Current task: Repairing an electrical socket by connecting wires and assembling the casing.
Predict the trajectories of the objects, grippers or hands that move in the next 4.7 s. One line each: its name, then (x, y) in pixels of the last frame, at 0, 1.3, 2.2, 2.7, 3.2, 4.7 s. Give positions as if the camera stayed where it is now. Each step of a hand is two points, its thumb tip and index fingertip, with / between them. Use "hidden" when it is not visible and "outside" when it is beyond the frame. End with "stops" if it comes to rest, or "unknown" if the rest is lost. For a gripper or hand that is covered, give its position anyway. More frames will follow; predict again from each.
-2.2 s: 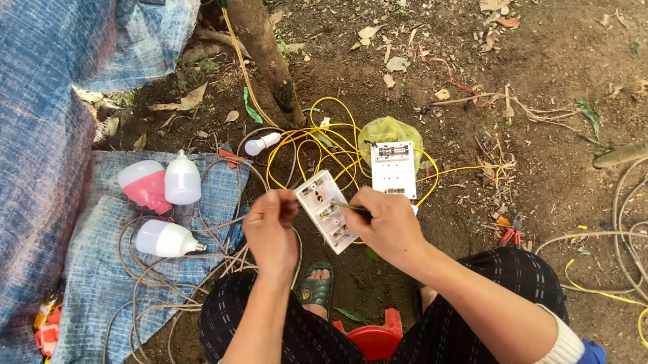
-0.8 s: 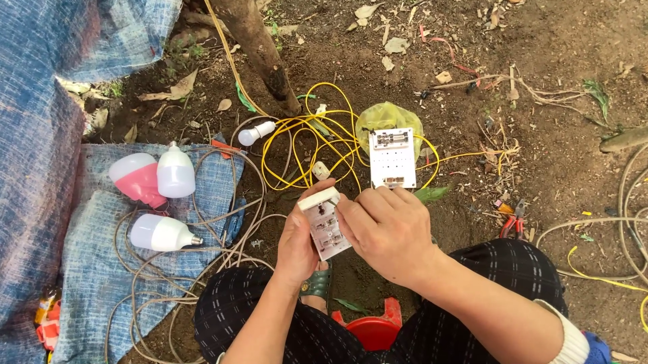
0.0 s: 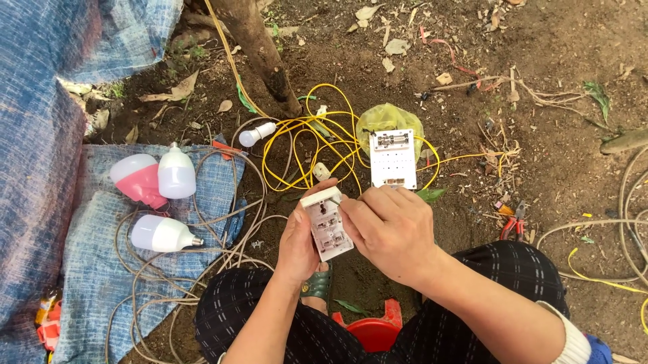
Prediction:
white socket casing cover: (328, 223) (325, 227) (324, 224) (272, 207) (317, 245) (359, 252)
thin twig with green leaves: (337, 203) (335, 202) (336, 200) (341, 193) (373, 254) (402, 267)
left hand: (296, 213)/(335, 186) (301, 204)/(338, 190) (292, 203)/(335, 186) (285, 205)/(270, 168) (319, 253)/(338, 200) (292, 235)/(305, 196)
right hand: (344, 207)/(345, 209) (342, 201)/(339, 202) (346, 199)/(344, 202) (353, 196)/(349, 193) (347, 205)/(342, 207) (369, 262)/(377, 252)

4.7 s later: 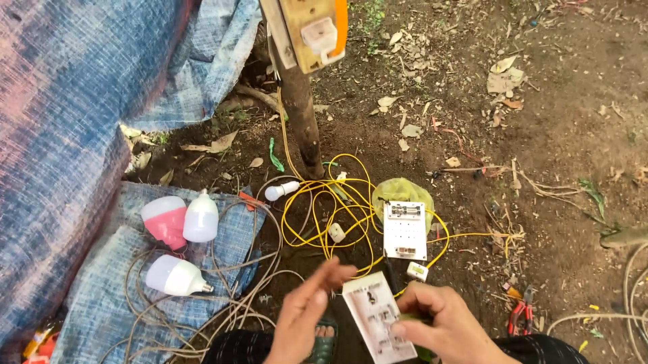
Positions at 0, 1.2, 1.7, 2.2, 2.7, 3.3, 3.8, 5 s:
white socket casing cover: (379, 318) (362, 295) (356, 275) (337, 270) (347, 273) (347, 268) (332, 266) (334, 263)
thin twig with green leaves: (420, 339) (393, 297) (388, 283) (377, 277) (364, 270) (357, 271) (349, 277) (362, 268)
left hand: (325, 294)/(337, 259) (341, 286)/(354, 252) (342, 266)/(339, 246) (309, 251)/(353, 238) (329, 265)/(355, 258) (339, 273)/(352, 246) (306, 255)/(342, 249) (318, 259)/(339, 244)
right hand: (389, 330)/(396, 320) (373, 303)/(385, 299) (369, 287)/(378, 282) (386, 284)/(372, 262) (374, 276)/(374, 268) (361, 275)/(356, 270) (357, 281)/(349, 280) (367, 278)/(377, 289)

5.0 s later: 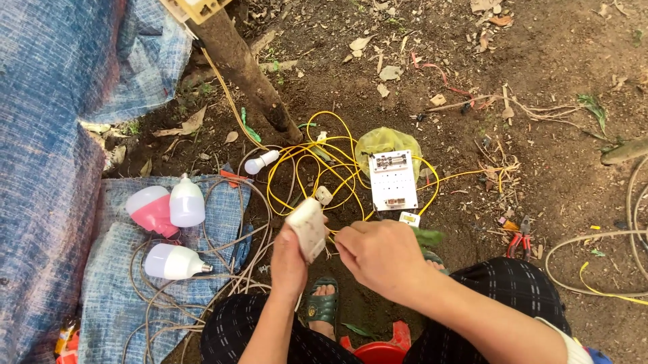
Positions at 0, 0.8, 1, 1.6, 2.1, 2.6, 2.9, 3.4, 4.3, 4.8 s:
white socket casing cover: (308, 230) (310, 233) (313, 233) (326, 237) (320, 240) (324, 240) (329, 240) (328, 240) (329, 247) (331, 241)
thin twig with green leaves: (332, 232) (322, 232) (323, 231) (329, 232) (335, 232) (342, 219) (343, 216) (338, 221) (344, 226) (344, 222)
left hand: (288, 229)/(313, 209) (284, 230)/(309, 215) (287, 230)/(311, 215) (305, 223)/(330, 224) (294, 215)/(338, 221) (298, 217)/(342, 225) (306, 223)/(342, 229) (305, 221)/(337, 228) (306, 222)/(347, 236) (312, 227)/(345, 228)
right hand: (338, 241)/(350, 250) (326, 236)/(334, 238) (329, 234)/(337, 239) (331, 224)/(338, 228) (340, 230)/(338, 234) (353, 219)/(349, 221) (351, 218)/(351, 221) (346, 222)/(343, 224) (351, 221)/(349, 221) (349, 227)/(352, 225)

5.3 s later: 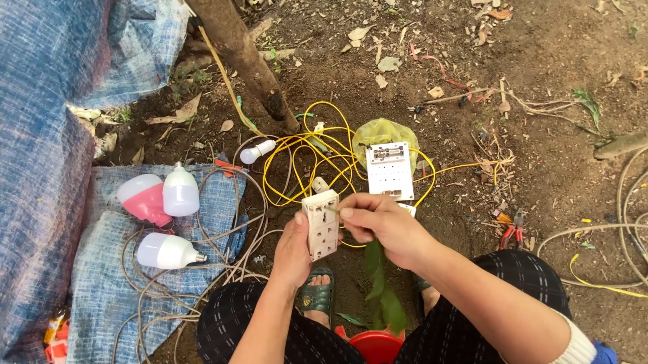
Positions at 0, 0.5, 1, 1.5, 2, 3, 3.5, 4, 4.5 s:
white socket casing cover: (322, 225) (323, 228) (313, 217) (320, 221) (322, 223) (323, 227) (322, 218) (305, 211) (336, 281)
thin twig with green leaves: (334, 210) (331, 210) (337, 197) (414, 204) (374, 264) (337, 209) (344, 207) (411, 265) (368, 207)
left hand: (295, 215)/(334, 217) (300, 214)/(332, 210) (293, 214)/(320, 203) (306, 220)/(318, 192) (299, 221)/(322, 200) (294, 220)/(329, 215) (306, 222)/(321, 194) (288, 217)/(307, 199) (306, 264)/(365, 271)
right hand: (342, 213)/(336, 219) (341, 212)/(336, 211) (347, 202)/(347, 204) (335, 216)/(332, 217) (335, 214)/(328, 218) (347, 210)/(349, 211) (343, 206)/(340, 209) (357, 227)/(350, 236) (373, 210)/(372, 214)

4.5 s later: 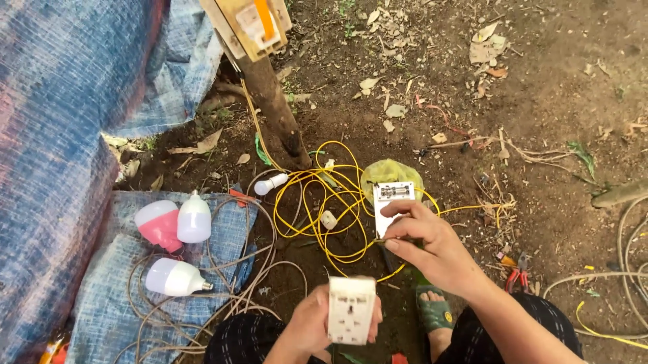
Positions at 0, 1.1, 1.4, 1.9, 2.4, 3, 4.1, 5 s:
white socket casing cover: (350, 310) (334, 255) (329, 253) (322, 247) (326, 247) (326, 247) (308, 244) (309, 247)
thin twig with green leaves: (382, 241) (355, 256) (340, 276) (333, 272) (333, 279) (334, 273) (325, 278) (333, 263)
left hand: (323, 292)/(377, 302) (309, 239)/(340, 231) (303, 235)/(340, 230) (297, 234)/(330, 227) (302, 232)/(335, 228) (302, 233)/(335, 228) (279, 239)/(318, 222) (278, 248)/(310, 235)
right hand: (387, 243)/(386, 247) (363, 256)/(365, 254) (347, 277)/(345, 273) (339, 276)/(337, 274) (339, 279)/(339, 280) (340, 273)/(343, 274) (333, 282)/(331, 279) (342, 263)/(338, 262)

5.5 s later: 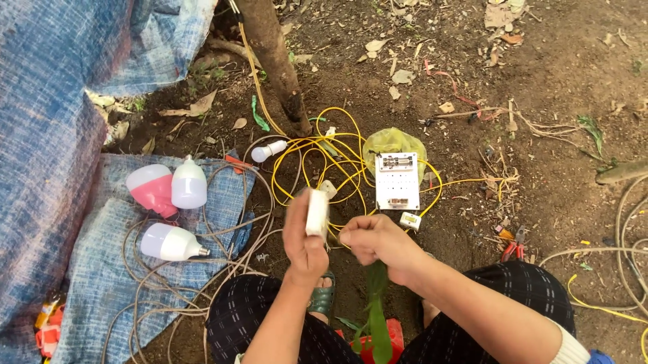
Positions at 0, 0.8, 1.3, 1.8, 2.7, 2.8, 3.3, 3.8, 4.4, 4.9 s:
white socket casing cover: (317, 216) (298, 208) (321, 221) (339, 221) (337, 218) (335, 218) (330, 221) (332, 223) stops
thin twig with green leaves: (376, 283) (340, 248) (346, 238) (352, 228) (348, 217) (343, 219) (342, 221) (344, 224) (346, 219) (421, 212)
left hand: (305, 240)/(304, 189) (284, 197)/(297, 179) (337, 205)/(319, 197) (302, 200)/(330, 181) (318, 217)/(336, 190) (316, 217)/(334, 190) (293, 214)/(323, 190) (297, 213)/(325, 191) (305, 213)/(328, 190) (306, 209)/(325, 191)
right hand: (340, 238)/(345, 242) (348, 248)/(349, 250) (362, 241)/(354, 241) (366, 231)/(356, 227) (354, 223)/(356, 222) (352, 222)/(350, 221) (351, 224)/(348, 223) (354, 225)/(351, 226) (353, 220)/(352, 219) (353, 217)/(353, 219)

